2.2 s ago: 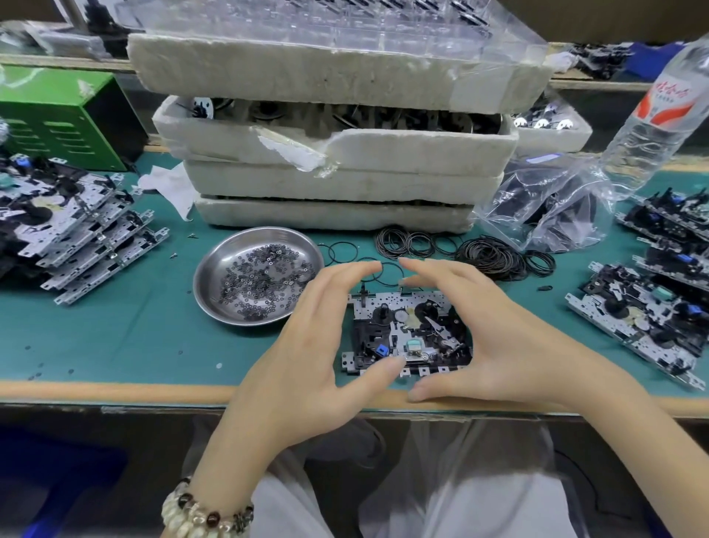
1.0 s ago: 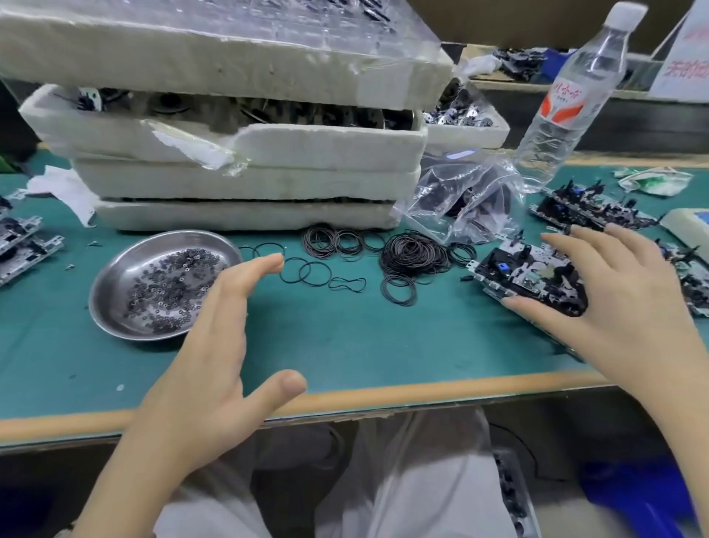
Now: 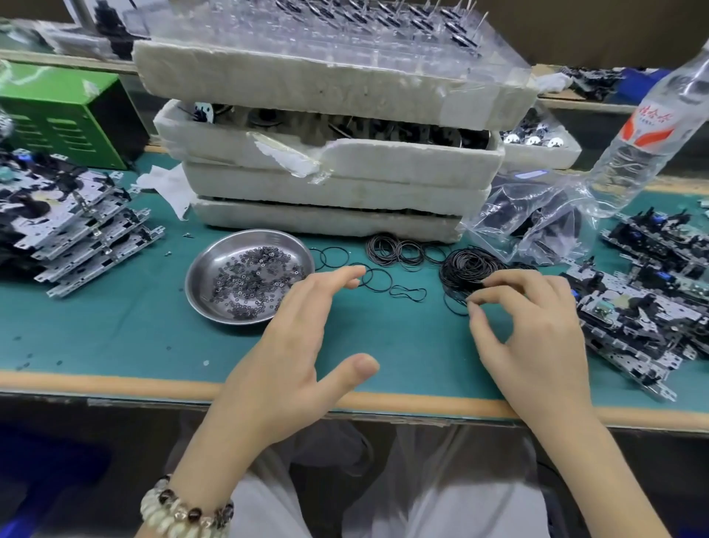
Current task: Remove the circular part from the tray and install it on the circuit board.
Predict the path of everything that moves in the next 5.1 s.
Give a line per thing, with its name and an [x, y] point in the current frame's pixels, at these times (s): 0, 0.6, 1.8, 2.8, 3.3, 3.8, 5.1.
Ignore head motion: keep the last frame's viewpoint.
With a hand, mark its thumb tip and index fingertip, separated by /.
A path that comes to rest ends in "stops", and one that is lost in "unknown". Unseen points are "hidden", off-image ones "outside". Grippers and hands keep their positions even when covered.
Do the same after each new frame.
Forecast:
stack of cassette mechanisms: [72, 233] [72, 233] [72, 233] [72, 233] [35, 223] [24, 211] [149, 265]
black and silver cassette mechanism: [47, 200] [47, 200] [47, 200] [47, 200] [33, 196] [21, 188] [148, 228]
thin black rubber belt: [460, 302] [472, 292] [518, 286] [505, 316] [392, 363] [392, 363] [398, 311]
left hand: [379, 346]/[365, 270] [377, 341]/[370, 279] [433, 277]/[436, 286] [170, 271]/[173, 274] [104, 240]/[110, 257] [83, 244]/[91, 258] [172, 233]/[183, 209]
right hand: [480, 305]/[480, 303] [485, 294]/[482, 292] [534, 285]/[521, 285] [495, 293]/[473, 306] [405, 341]/[402, 338] [414, 359]/[406, 364] [412, 325]/[407, 327]

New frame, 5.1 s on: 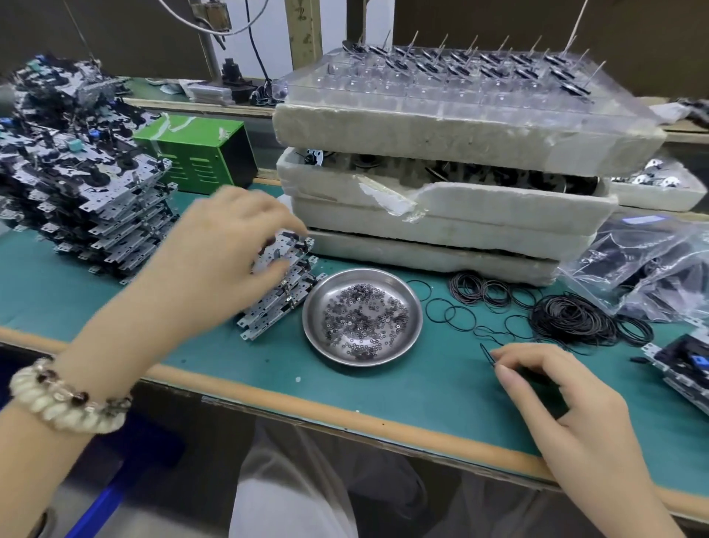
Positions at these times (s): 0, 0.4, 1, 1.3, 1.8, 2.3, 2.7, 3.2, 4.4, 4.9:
black and silver cassette mechanism: [271, 257] [276, 250] [286, 214] [521, 360] [491, 385] [485, 389] stops
thin black rubber belt: [489, 356] [493, 357] [527, 343] [542, 346] [566, 350] [561, 353] [575, 354] [594, 354] [592, 355] [523, 370]
round metal flywheel with shaft: hidden hidden hidden hidden hidden hidden hidden [625, 81] [546, 353] [517, 369]
left hand: [285, 261]/[294, 240] [278, 231]/[254, 244] [283, 154]/[279, 196] [518, 288]/[511, 334] [448, 333]/[426, 348] [560, 66]/[526, 97] [555, 60]/[535, 79] [622, 51]/[584, 92] [531, 341]/[526, 348] [495, 350]/[492, 348]
right hand: [504, 373]/[498, 374] [505, 373]/[499, 374] [539, 359]/[527, 358] [634, 330]/[624, 329] [588, 354]/[580, 356] [578, 359]/[573, 360] [592, 354]/[590, 362] [632, 352]/[615, 354] [636, 350]/[601, 346] [538, 375]/[586, 380]

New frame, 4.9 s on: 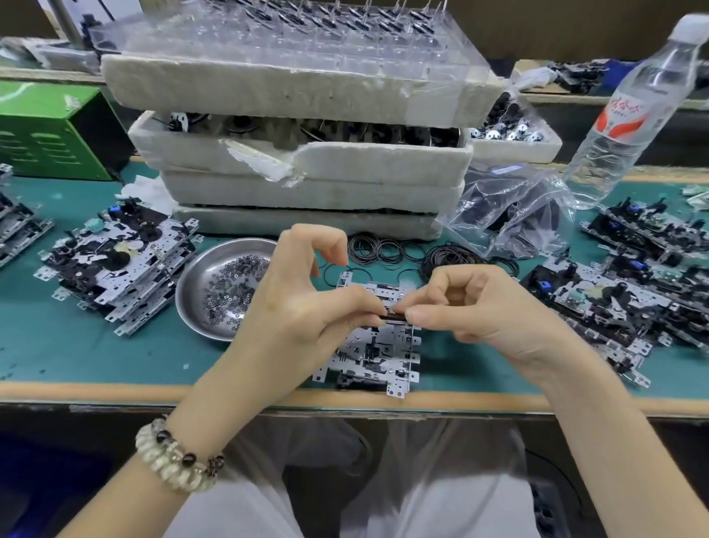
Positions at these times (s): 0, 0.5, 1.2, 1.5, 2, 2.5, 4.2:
black and silver cassette mechanism: [371, 349] [371, 349] [406, 338] [407, 339] [397, 339] [414, 338] [364, 319]
round metal flywheel with shaft: [391, 316] [388, 327] [425, 301] [430, 307] [425, 306] [426, 306] hidden
left hand: [375, 302]/[374, 301] [382, 330]/[369, 306] [407, 288]/[395, 292] [444, 292]/[434, 292] [447, 296]/[433, 294] [400, 291]/[430, 309] [175, 302]/[155, 282]
right hand: [402, 317]/[444, 314] [394, 343]/[442, 328] [420, 316]/[460, 328] [425, 323]/[447, 335] [386, 360]/[398, 355] [496, 324]/[495, 359] [324, 409]/[318, 405]

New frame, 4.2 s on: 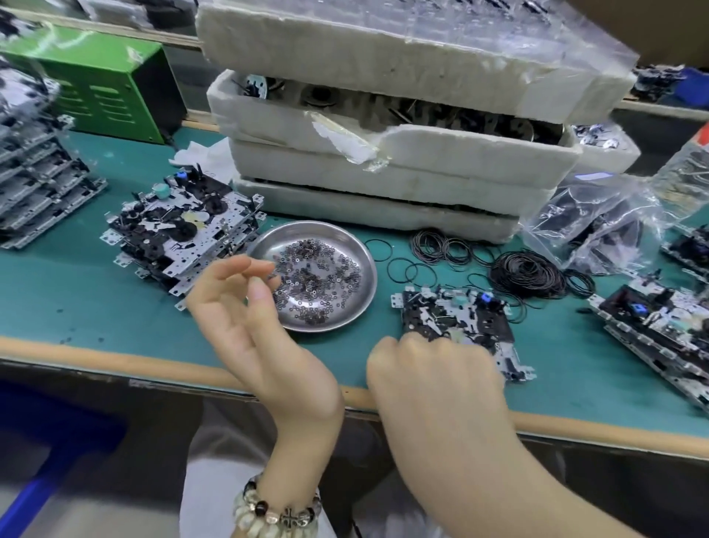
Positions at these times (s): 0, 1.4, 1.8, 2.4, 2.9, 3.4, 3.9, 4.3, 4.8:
black and silver cassette mechanism: [460, 327] [473, 335] [473, 335] [473, 335] [473, 335] [446, 334] [438, 332] stops
left hand: [258, 286]/[243, 263] [257, 287]/[248, 262] [261, 288]/[251, 263] [259, 286]/[251, 261] [404, 289]/[402, 250] [467, 367]/[458, 263] [456, 364]/[454, 265] [454, 362]/[449, 268] [460, 360]/[450, 267]
right hand: [402, 418]/[403, 414] [349, 282]/[343, 281] [330, 267]/[327, 265] [308, 266]/[319, 261] [413, 239]/[414, 248] [439, 281]/[447, 291] stops

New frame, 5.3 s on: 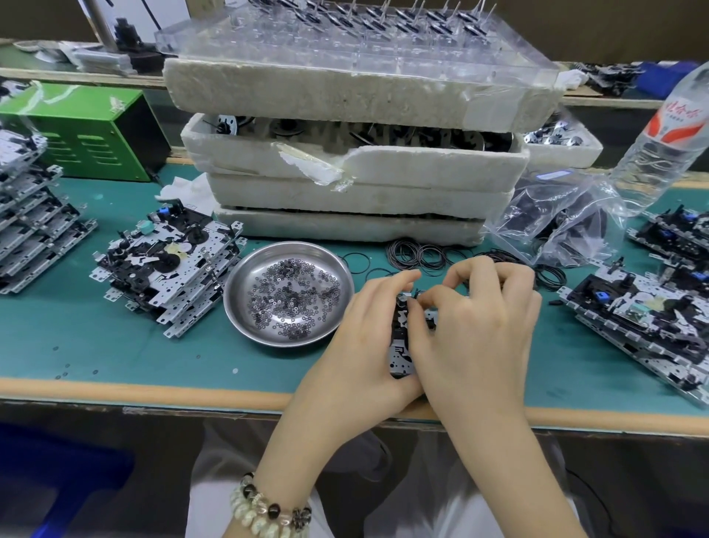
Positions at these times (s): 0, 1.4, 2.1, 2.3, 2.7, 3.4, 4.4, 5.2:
black and silver cassette mechanism: [405, 336] [418, 338] [438, 339] [438, 338] [484, 324] [656, 278] [646, 272] [646, 272]
black and silver cassette mechanism: [168, 255] [168, 255] [168, 255] [168, 255] [168, 255] [168, 255] [168, 255] [185, 243]
thin black rubber belt: hidden hidden hidden hidden hidden hidden [451, 282] [437, 305]
left hand: [424, 363]/[417, 273] [447, 377]/[428, 275] [410, 368]/[428, 277] [409, 369]/[429, 278] [426, 357]/[428, 272] [434, 359]/[430, 278] [388, 306]/[393, 268] [232, 254]/[154, 195]
right hand: [424, 301]/[433, 311] [427, 309]/[428, 310] [436, 401]/[429, 273] [436, 392]/[424, 270] [475, 380]/[477, 248] [608, 292]/[648, 236] [466, 290]/[467, 294] [453, 292]/[449, 305]

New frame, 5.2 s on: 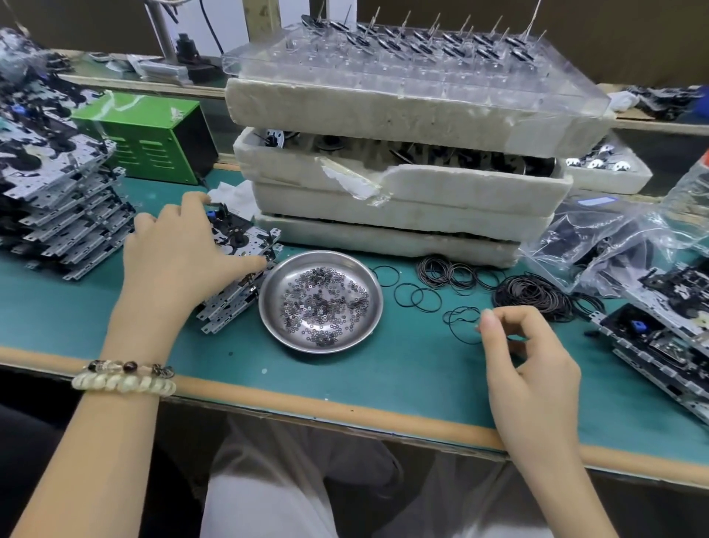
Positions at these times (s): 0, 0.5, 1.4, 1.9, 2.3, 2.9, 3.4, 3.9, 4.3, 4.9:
black and silver cassette mechanism: [227, 246] [370, 237] [469, 355] stops
thin black rubber belt: [466, 326] [524, 328] [546, 326] [514, 315] [534, 314] [527, 319] [477, 343] [477, 343] [511, 343] [504, 313]
round metal flywheel with shaft: hidden hidden hidden hidden hidden outside [447, 345] [458, 353] [485, 342] [499, 314]
left hand: [268, 259]/[204, 200] [413, 284]/[361, 170] [480, 406]/[426, 268] [504, 157]/[480, 80] outside/[326, 13] outside [442, 333]/[434, 340] [441, 342]/[441, 349] [465, 326]/[456, 336] [484, 291]/[472, 297]
right hand: [484, 315]/[479, 327] [578, 312]/[561, 315] [582, 308]/[562, 314] [538, 314]/[538, 314] [564, 311]/[561, 307] [552, 309]/[553, 315] [502, 331]/[506, 351] [492, 318]/[497, 341] [509, 328]/[506, 350] [518, 315]/[555, 311]

